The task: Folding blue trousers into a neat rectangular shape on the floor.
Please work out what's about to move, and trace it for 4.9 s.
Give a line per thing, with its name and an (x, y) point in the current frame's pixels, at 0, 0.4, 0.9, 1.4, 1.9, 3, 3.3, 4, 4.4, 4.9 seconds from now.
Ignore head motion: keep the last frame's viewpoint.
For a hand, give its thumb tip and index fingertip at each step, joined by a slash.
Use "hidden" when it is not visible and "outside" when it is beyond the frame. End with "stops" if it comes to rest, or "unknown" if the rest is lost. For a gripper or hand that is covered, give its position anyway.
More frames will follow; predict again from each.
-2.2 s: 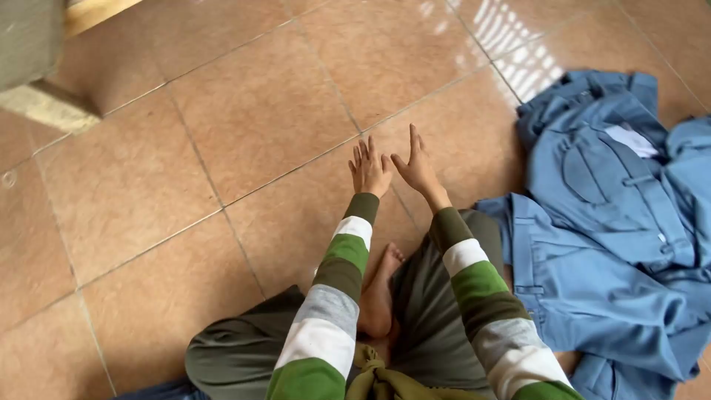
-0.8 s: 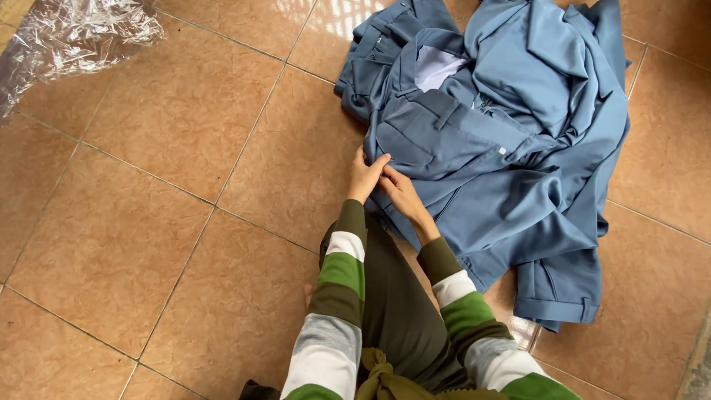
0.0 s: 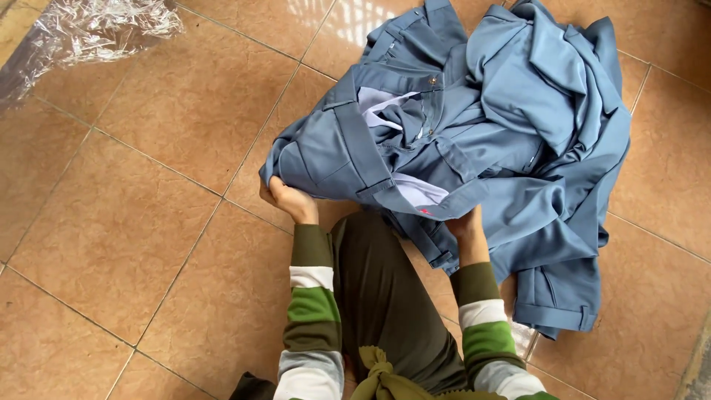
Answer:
blue trousers: (378, 144) (359, 172) (283, 147) (163, 231) (190, 277) (168, 314) (167, 317) (193, 289) (193, 307) (195, 295)
left hand: (282, 174)/(263, 159) (265, 197)/(246, 180) (315, 187)/(257, 188) (213, 256)/(170, 285) (220, 312)/(191, 328) (202, 351)/(185, 356) (178, 363)/(207, 367) (241, 285)/(215, 295) (209, 297)/(196, 296) (241, 282)/(221, 282)
right hand: (453, 170)/(458, 165) (413, 121)/(427, 108) (285, 131)/(303, 114) (174, 243)/(193, 199) (251, 254)/(254, 250) (203, 316)/(226, 270) (239, 275)/(208, 263) (201, 324)/(172, 316) (219, 264)/(195, 257) (226, 268)/(194, 265)

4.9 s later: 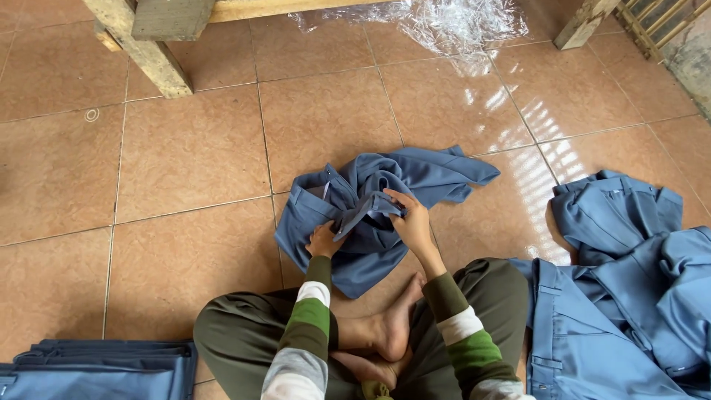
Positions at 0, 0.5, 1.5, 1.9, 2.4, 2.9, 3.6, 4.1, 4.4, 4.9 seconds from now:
blue trousers: (361, 209) (361, 208) (392, 215) (381, 212) (375, 199) (374, 199) (375, 194) (366, 194) (359, 189) (349, 189)
left hand: (349, 233)/(333, 219) (356, 231)/(335, 211) (334, 208)/(304, 182) (289, 175)/(295, 171) (329, 165)/(319, 161) (348, 180)/(353, 179) (378, 200)/(366, 167) (332, 182)/(358, 173) (304, 181)/(335, 179) (256, 152)/(278, 144)
right hand: (393, 214)/(385, 192) (402, 205)/(399, 191) (461, 200)/(454, 188) (475, 184)/(469, 169) (420, 185)/(408, 158) (385, 186)/(377, 171) (384, 184)/(378, 167) (378, 211)/(374, 187) (391, 210)/(387, 171) (400, 184)/(402, 177)

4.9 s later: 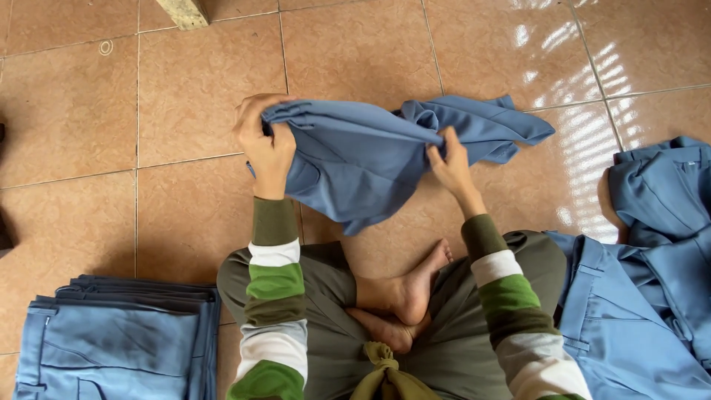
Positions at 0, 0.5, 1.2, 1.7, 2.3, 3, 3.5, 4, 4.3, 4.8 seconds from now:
blue trousers: (372, 153) (375, 152) (385, 165) (364, 155) (351, 152) (348, 158) (318, 153) (311, 157) (313, 155) (303, 151)
left hand: (268, 109)/(294, 101) (192, 141)/(199, 139) (393, 219)/(367, 187) (308, 189)/(287, 175) (374, 173)/(383, 155) (361, 216)/(322, 183) (310, 197)/(261, 180) (368, 218)/(339, 218) (370, 212)/(357, 208) (394, 170)/(358, 135)
right hand: (430, 148)/(433, 140) (517, 160)/(540, 112) (434, 175)/(450, 154) (456, 197)/(476, 181) (397, 192)/(400, 159) (444, 175)/(447, 166) (467, 128)/(488, 99) (484, 176)/(499, 190) (480, 168)/(481, 169) (445, 127)/(440, 116)

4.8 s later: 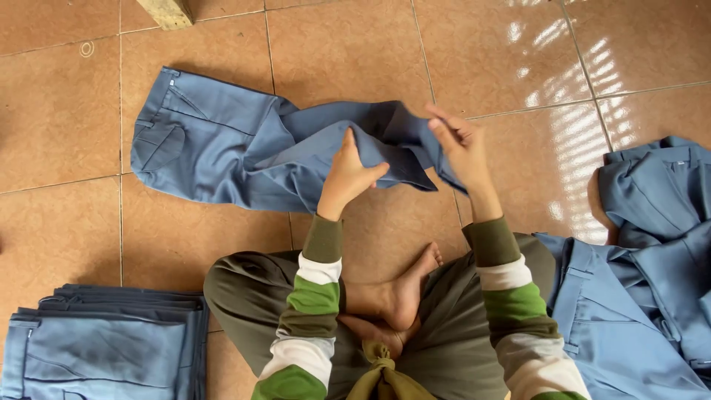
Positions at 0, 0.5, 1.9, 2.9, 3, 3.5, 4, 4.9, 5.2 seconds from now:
blue trousers: (291, 150) (282, 150) (338, 154) (315, 169) (308, 174) (305, 177) (307, 178) (306, 158) (308, 160)
left hand: (383, 168)/(347, 133) (393, 187)/(394, 128) (334, 188)/(305, 169) (294, 203)/(262, 190) (284, 211)/(249, 197) (317, 169)/(308, 158) (300, 149)/(299, 139) (339, 162)/(311, 145) (328, 178)/(305, 158)
right hand: (434, 125)/(429, 114) (405, 164)/(403, 154) (566, 137)/(565, 123) (395, 203)/(416, 177) (385, 209)/(407, 181) (421, 161)/(423, 148) (435, 153)/(438, 148) (400, 171)/(416, 153) (409, 179)/(426, 156)

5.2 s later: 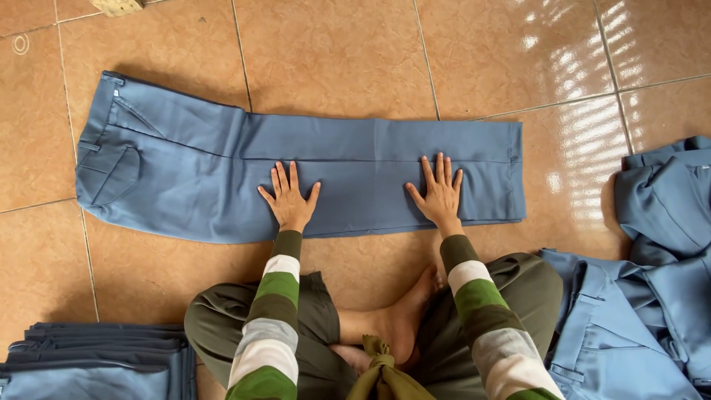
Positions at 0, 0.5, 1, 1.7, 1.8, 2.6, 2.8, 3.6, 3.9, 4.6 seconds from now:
blue trousers: (294, 167) (302, 174) (284, 178) (277, 180) (271, 181) (259, 180) (253, 180) (320, 169) (333, 174) (296, 173)
left hand: (318, 184)/(292, 162) (322, 191)/(295, 170) (293, 195)/(266, 173) (341, 198)/(317, 176) (336, 198)/(309, 177) (338, 198)/(309, 176) (340, 199)/(311, 177) (324, 204)/(308, 182) (337, 209)/(318, 187) (323, 211)/(313, 193)
right hand: (406, 184)/(423, 157) (359, 207)/(365, 179) (444, 179)/(461, 160) (406, 185)/(416, 160) (438, 179)/(453, 160) (415, 175)/(433, 164) (388, 189)/(404, 169) (481, 184)/(506, 168) (486, 183)/(501, 171) (329, 181)/(340, 161)

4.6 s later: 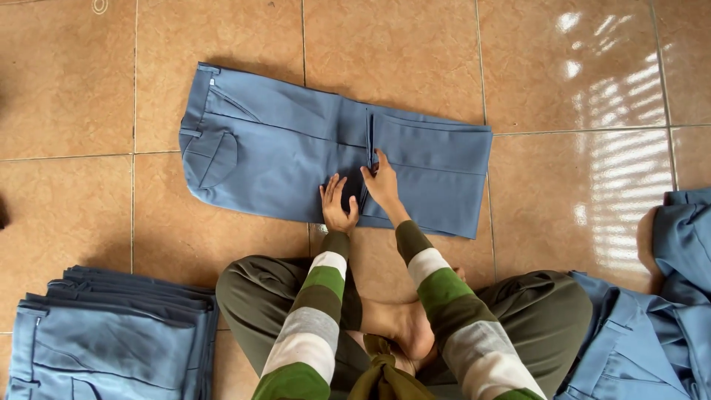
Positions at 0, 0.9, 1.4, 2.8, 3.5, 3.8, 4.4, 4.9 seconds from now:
blue trousers: (333, 156) (323, 153) (325, 153) (329, 159) (367, 164) (394, 168) (423, 171) (421, 175)
left hand: (355, 197)/(348, 177) (342, 186)/(342, 169) (365, 197)/(353, 171) (367, 198)/(353, 170) (395, 192)/(394, 175) (299, 177)/(273, 162) (324, 167)/(301, 161) (301, 202)/(288, 196)
right hand: (364, 169)/(377, 150) (395, 185)/(406, 162) (449, 185)/(468, 164) (465, 182)/(478, 173) (437, 190)/(449, 168) (467, 187)/(482, 165) (500, 192)/(514, 171) (501, 192)/(516, 170)

